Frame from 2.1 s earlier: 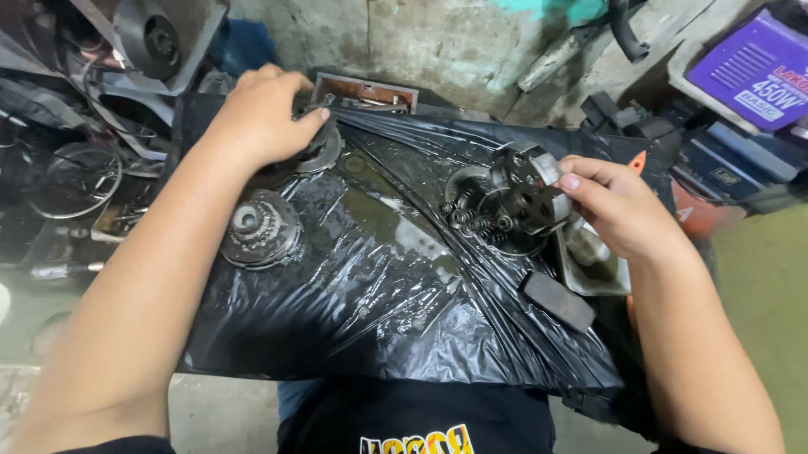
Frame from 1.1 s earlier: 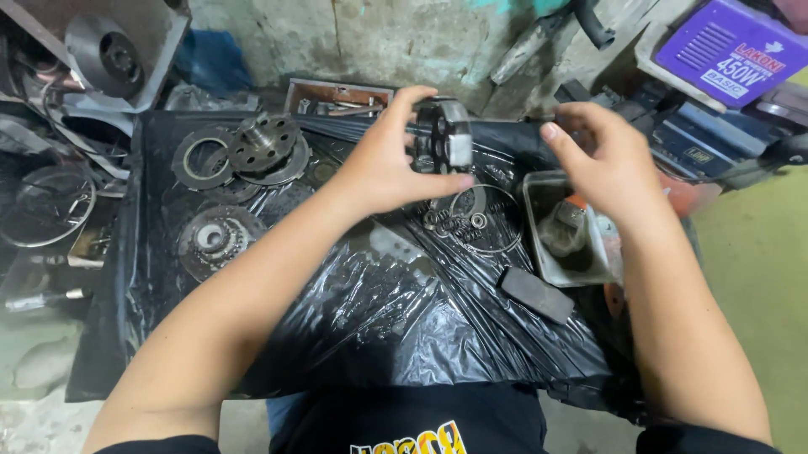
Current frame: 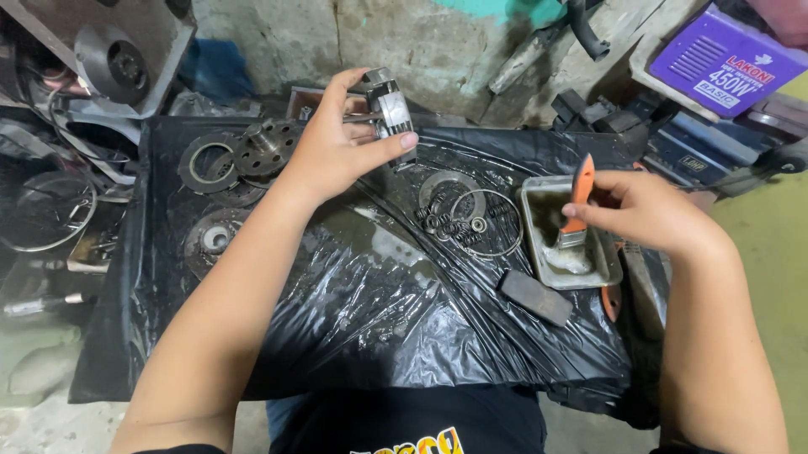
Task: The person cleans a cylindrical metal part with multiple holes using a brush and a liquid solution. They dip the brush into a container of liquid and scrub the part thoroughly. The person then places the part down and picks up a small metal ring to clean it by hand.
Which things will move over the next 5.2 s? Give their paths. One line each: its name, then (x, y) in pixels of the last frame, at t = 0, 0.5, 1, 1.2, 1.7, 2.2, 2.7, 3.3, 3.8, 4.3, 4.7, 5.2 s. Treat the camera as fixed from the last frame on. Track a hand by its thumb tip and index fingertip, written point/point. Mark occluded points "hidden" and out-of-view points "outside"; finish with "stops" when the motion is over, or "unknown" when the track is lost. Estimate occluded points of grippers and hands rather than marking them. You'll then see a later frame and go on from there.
round metal clutch basket with holes: (390, 119) (384, 122) (381, 125) (378, 128) (373, 128) (377, 130) (380, 134) (378, 135) (377, 136) (377, 139) (370, 138) (368, 143)
orange paintbrush with pale bristles: (577, 212) (607, 193) (606, 178) (605, 177) (599, 175) (594, 175) (605, 169) (590, 194) (582, 186) stops
wide worn paintbrush with dark bristles: (611, 280) (611, 280) (611, 280) (611, 280) (611, 280) (611, 280) (611, 280) (611, 280) (611, 280) (611, 259) (661, 227) (670, 183)
left hand: (408, 143)/(371, 75) (404, 149)/(364, 77) (398, 156)/(367, 80) (393, 155)/(368, 84) (388, 155)/(357, 86) (397, 160)/(358, 88) (401, 165)/(358, 92) (397, 162)/(357, 93) (395, 164)/(357, 95) (393, 167)/(357, 96) (378, 148)/(362, 90) (353, 127)/(370, 99)
right hand: (571, 210)/(573, 222) (612, 181)/(617, 184) (615, 163)/(614, 170) (611, 162)/(617, 177) (602, 154)/(605, 172) (596, 153)/(589, 177) (609, 140)/(613, 162) (585, 166)/(603, 195) (624, 262)/(630, 261) (608, 293)/(633, 306) (701, 221)/(697, 224) (672, 162)/(669, 177)

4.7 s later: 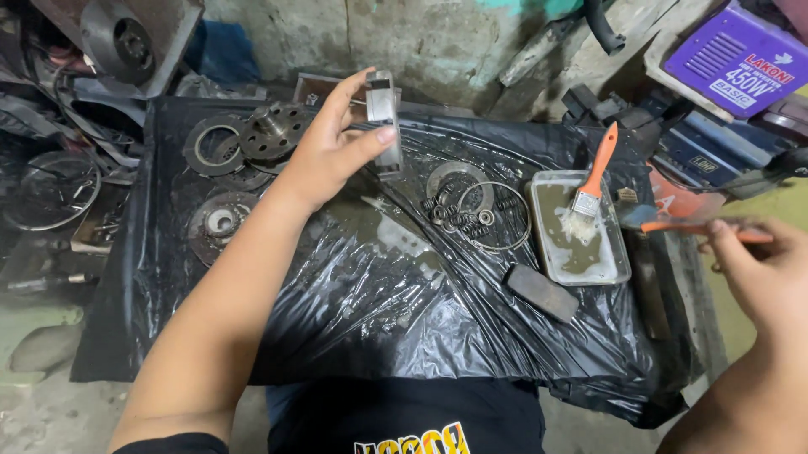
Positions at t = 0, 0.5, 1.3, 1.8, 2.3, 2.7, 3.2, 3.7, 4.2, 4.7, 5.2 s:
round metal clutch basket with holes: (383, 124) (381, 129) (393, 133) (381, 109) (378, 90) (376, 88) (370, 77) (361, 66) (357, 63) (363, 68) (370, 77)
wide worn paintbrush with dark bristles: (675, 226) (689, 180) (505, 104) (496, 94) (485, 103) (476, 115) (473, 114) (472, 94) (486, 71) (480, 87) (494, 75)
left hand: (391, 134)/(376, 74) (367, 111)/(384, 83) (391, 106)/(397, 79) (377, 93)/(377, 59) (384, 79)/(373, 43) (379, 69)/(377, 45) (366, 54)/(373, 47) (347, 35)/(367, 58) (328, 25)/(361, 46) (339, 38)/(346, 73) (341, 43)/(377, 53)
right hand: (716, 221)/(712, 224) (691, 159)/(687, 174) (520, 98)/(498, 91) (509, 79)/(489, 79) (504, 85)/(478, 84) (486, 100)/(472, 105) (481, 100)/(465, 101) (483, 86)/(465, 85) (491, 63)/(474, 61) (497, 70)/(478, 78) (508, 69)/(489, 67)

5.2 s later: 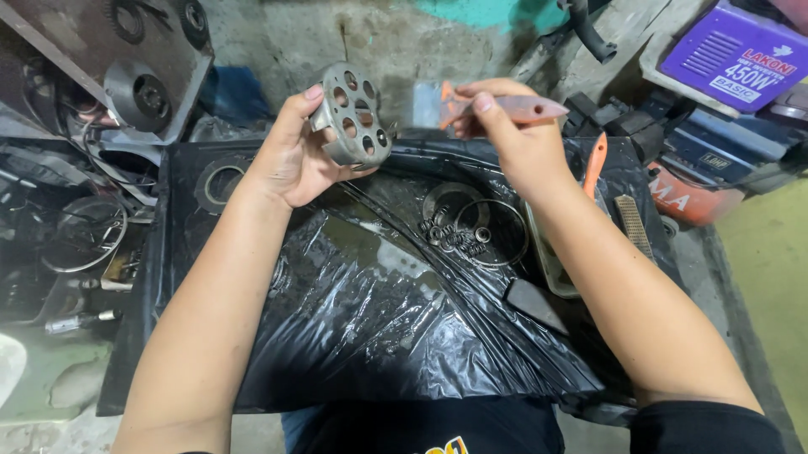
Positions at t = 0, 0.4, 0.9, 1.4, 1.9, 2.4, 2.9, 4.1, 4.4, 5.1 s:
round metal clutch basket with holes: (352, 116) (353, 123) (362, 133) (365, 141) (365, 143) (355, 148) (351, 154) (381, 191) stops
orange paintbrush with pale bristles: (590, 188) (590, 188) (590, 188) (590, 188) (590, 188) (590, 188) (590, 188) (573, 203) (581, 213) (594, 234)
wide worn paintbrush with dark bristles: (465, 106) (470, 106) (464, 84) (492, 82) (470, 126) (619, 151) (693, 262) (625, 275) stops
left hand: (321, 91)/(359, 94) (320, 97)/(364, 99) (363, 120)/(369, 99) (384, 181)/(375, 89) (385, 182)/(370, 89) (384, 181)/(339, 97) (323, 125)/(366, 127) (336, 172)/(380, 169) (333, 173)/(383, 167) (338, 182)/(386, 170)
right hand: (477, 99)/(462, 97) (475, 101)/(462, 100) (492, 84)/(473, 72) (526, 80)/(510, 68) (491, 119)/(473, 117) (660, 115)/(638, 127) (709, 199)/(709, 250) (588, 171)/(601, 190) (619, 174)/(634, 185) (630, 189)/(639, 205)

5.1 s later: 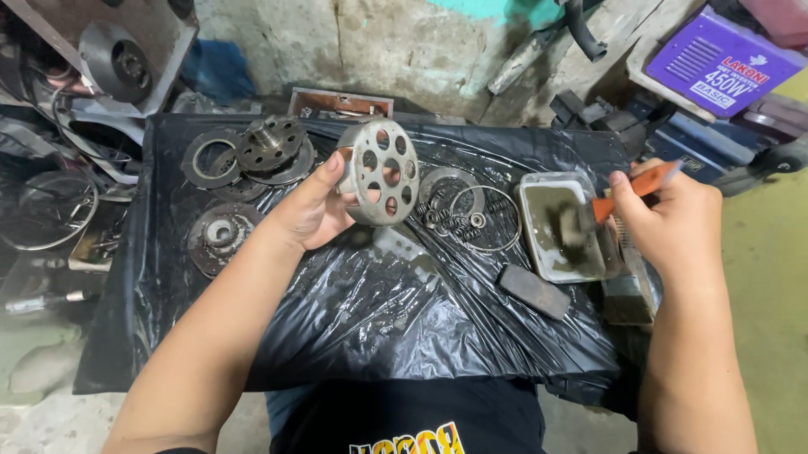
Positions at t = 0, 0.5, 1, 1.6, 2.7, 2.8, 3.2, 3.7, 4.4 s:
round metal clutch basket with holes: (380, 172) (377, 170) (371, 160) (371, 160) (371, 162) (371, 161) (370, 160) (366, 156) (359, 157)
orange paintbrush with pale bristles: (611, 204) (594, 194) (607, 178) (578, 189) (619, 191) (621, 194) (626, 186) (617, 178) (459, 140)
left hand: (338, 159)/(384, 152) (337, 160)/(385, 153) (357, 167)/(363, 119) (362, 170)/(359, 119) (360, 172)/(364, 124) (361, 171)/(365, 124) (363, 170)/(363, 120) (366, 172)/(348, 112) (357, 144)/(352, 109)
right hand: (621, 179)/(628, 195) (608, 175)/(613, 187) (619, 143)/(625, 166) (592, 151)/(597, 188) (629, 151)/(633, 185) (629, 154)/(629, 190) (649, 146)/(658, 185) (637, 147)/(634, 166) (514, 114)/(497, 107)

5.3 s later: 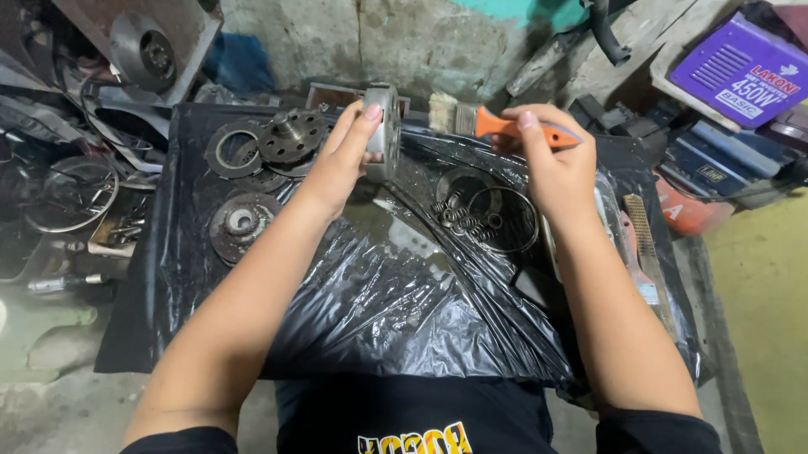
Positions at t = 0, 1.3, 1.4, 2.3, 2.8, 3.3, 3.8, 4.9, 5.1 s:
round metal clutch basket with holes: (381, 134) (396, 120) (394, 120) (386, 101) (386, 115) (384, 115) (391, 110) (397, 114) (396, 106)
orange paintbrush with pale bristles: (497, 126) (476, 120) (470, 127) (470, 137) (479, 122) (477, 120) (476, 112) (493, 117) (457, 150)
left hand: (374, 113)/(372, 106) (389, 75)/(403, 79) (389, 74)/(390, 75) (359, 64)/(385, 80) (367, 73)/(407, 93) (371, 75)/(410, 105) (381, 71)/(387, 69) (385, 65)/(427, 106) (383, 58)/(418, 96)
right hand: (515, 122)/(497, 123) (507, 121)/(486, 120) (502, 126)/(479, 129) (498, 125)/(479, 133) (507, 117)/(490, 121) (498, 122)/(484, 119) (506, 119)/(486, 111) (524, 114)/(504, 115) (475, 156)/(461, 152)

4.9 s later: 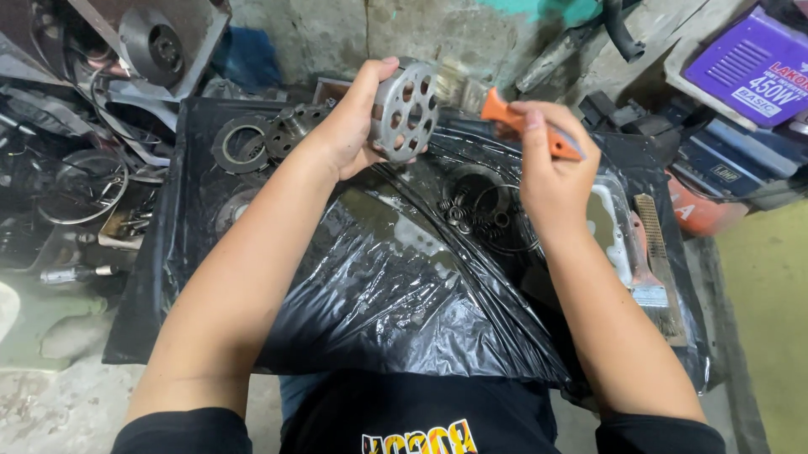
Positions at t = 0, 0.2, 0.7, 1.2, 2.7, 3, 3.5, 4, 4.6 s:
round metal clutch basket with holes: (405, 111) (404, 103) (392, 104) (405, 104) (421, 105) (404, 86) (415, 106) (414, 113) (406, 97)
orange paintbrush with pale bristles: (504, 115) (466, 149) (493, 118) (497, 120) (499, 119) (470, 156) (495, 131) (487, 125) (507, 133)
left hand: (394, 61)/(435, 103) (392, 54)/(427, 92) (379, 55)/(420, 92) (390, 53)/(432, 91) (413, 60)/(434, 72) (383, 39)/(430, 73) (397, 58)/(437, 96) (406, 63)/(446, 104) (384, 46)/(437, 80)
right hand: (535, 113)/(514, 113) (485, 155)/(470, 150) (523, 118)/(503, 118) (521, 121)/(503, 122) (529, 126)/(507, 122) (488, 155)/(472, 159) (525, 121)/(505, 127) (511, 136)/(494, 127) (540, 116)/(515, 129)

